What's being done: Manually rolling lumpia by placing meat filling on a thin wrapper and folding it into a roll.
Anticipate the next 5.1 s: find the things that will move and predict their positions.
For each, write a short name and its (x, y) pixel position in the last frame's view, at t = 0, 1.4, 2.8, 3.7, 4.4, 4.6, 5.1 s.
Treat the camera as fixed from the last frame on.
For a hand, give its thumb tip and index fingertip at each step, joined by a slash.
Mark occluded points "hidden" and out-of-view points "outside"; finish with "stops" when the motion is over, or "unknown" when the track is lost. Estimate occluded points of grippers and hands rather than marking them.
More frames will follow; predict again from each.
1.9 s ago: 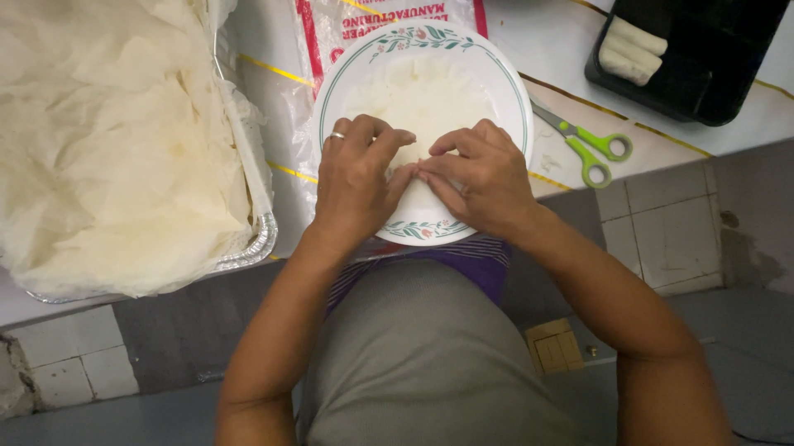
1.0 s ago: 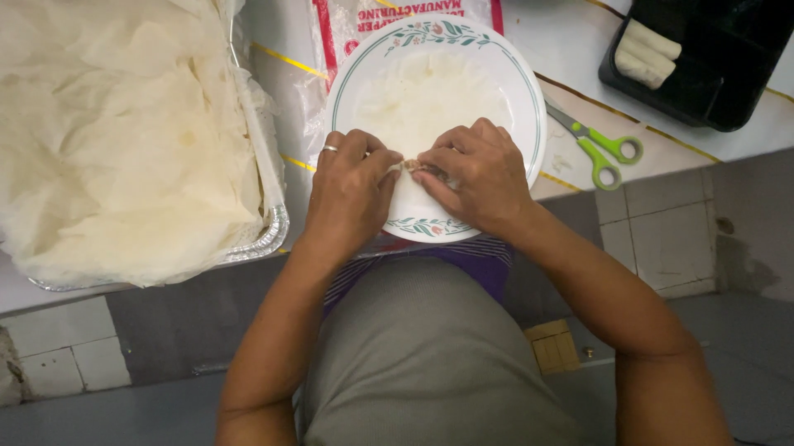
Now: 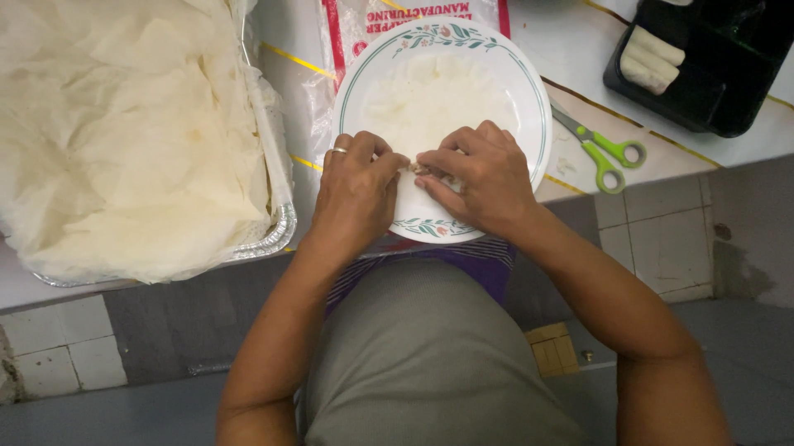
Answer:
log of minced meat filling: (417, 167) (421, 167) (416, 168) (434, 168) stops
left hand: (389, 170)/(406, 167) (396, 174)/(410, 168) (401, 178)/(410, 167) (404, 180)/(411, 160) (409, 172)/(413, 162) stops
right hand: (425, 175)/(423, 159) (439, 172)/(436, 160) (431, 169)/(428, 163) (448, 181)/(449, 149) (446, 173)/(444, 155) (442, 176)/(439, 160) (450, 175)/(451, 161)

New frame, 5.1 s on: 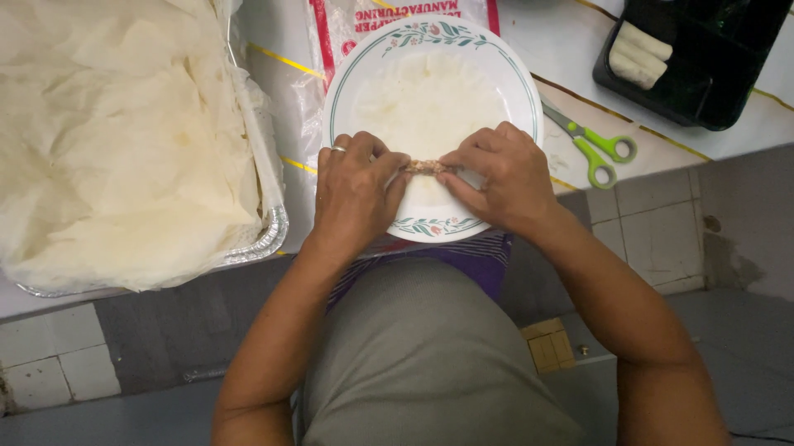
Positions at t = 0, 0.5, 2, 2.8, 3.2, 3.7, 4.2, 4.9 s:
left hand: (401, 172)/(405, 162) (401, 172)/(405, 162) (401, 174)/(402, 163) (401, 173)/(403, 164) (400, 178)/(401, 163) (395, 173)/(399, 167) (385, 177)/(397, 169) (381, 182)/(402, 173)
right hand: (443, 174)/(443, 160) (441, 175)/(441, 157) (450, 172)/(448, 163) (454, 176)/(450, 151) (443, 176)/(439, 159) (432, 174)/(430, 163) (440, 176)/(437, 157) (418, 170)/(417, 158)

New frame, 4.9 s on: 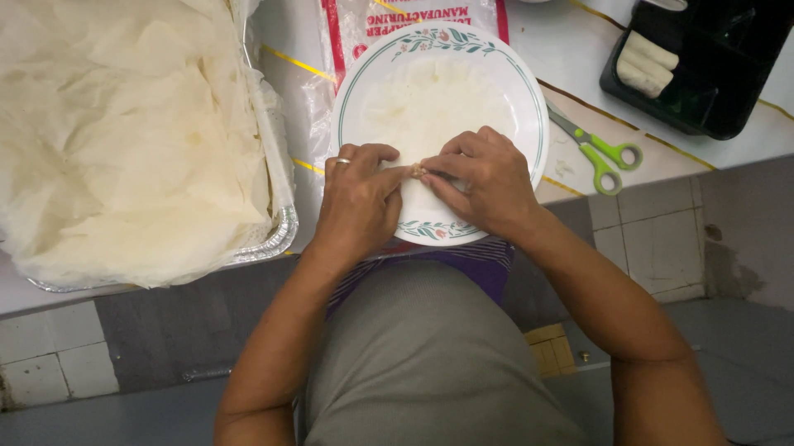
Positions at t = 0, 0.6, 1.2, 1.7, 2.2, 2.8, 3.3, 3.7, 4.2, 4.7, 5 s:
log of minced meat filling: (419, 171) (425, 171) (436, 173) stops
left hand: (390, 184)/(411, 176) (390, 181)/(407, 174) (401, 180)/(408, 160) (425, 170)/(423, 145) (428, 163)/(422, 137) (448, 115)/(446, 88) outside outside outside outside outside
right hand: (427, 173)/(426, 161) (429, 175)/(431, 154) (532, 112)/(536, 92) (596, 18)/outside outside outside outside outside outside outside outside

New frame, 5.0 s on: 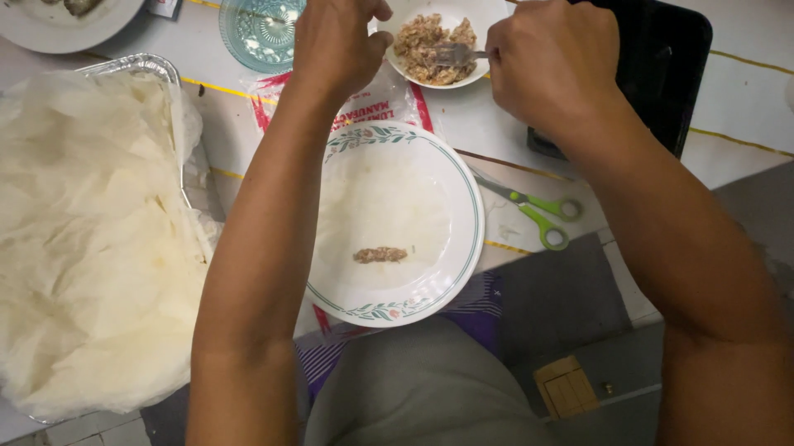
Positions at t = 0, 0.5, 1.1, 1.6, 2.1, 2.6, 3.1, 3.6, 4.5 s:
metal fork: (484, 55) (467, 50) (461, 53) (472, 66) (497, 183) (472, 246) (469, 260) (482, 256) (480, 262)
small morsel of minced meat: hidden hidden hidden hidden (425, 179) (407, 251) (411, 250) (416, 249) hidden
left hand: (383, 38)/(378, 16) (371, 36)/(365, 17) (359, 44)/(358, 25) (361, 46)/(360, 28) (393, 120)/(366, 104) (411, 266)/(409, 247) (409, 248)/(403, 252) (402, 250)/(404, 247) (402, 253)/(403, 255)
right hand: (518, 56)/(506, 59) (492, 52)/(475, 47) (485, 58)/(472, 59) (482, 66)/(478, 63) (516, 183)/(513, 174) (487, 246)/(479, 239) (480, 257)/(474, 255) (493, 252)/(492, 251) (493, 259)/(493, 255)

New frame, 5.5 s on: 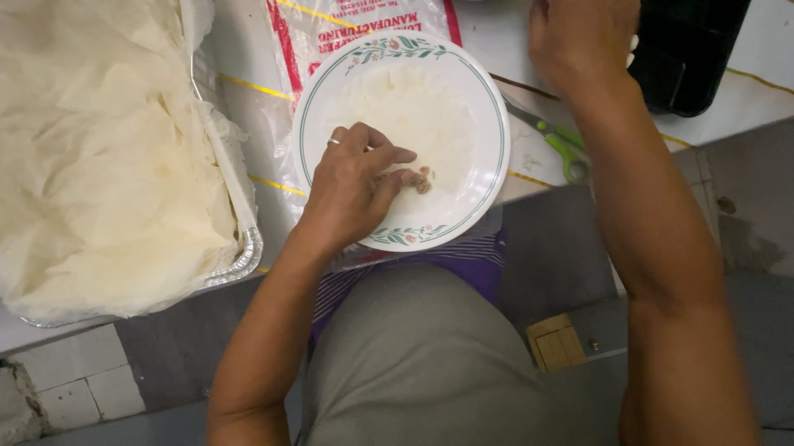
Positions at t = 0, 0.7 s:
left hand: (405, 173)/(412, 156) (382, 160)/(391, 156)
right hand: outside/(549, 4) (426, 187)/(424, 170)

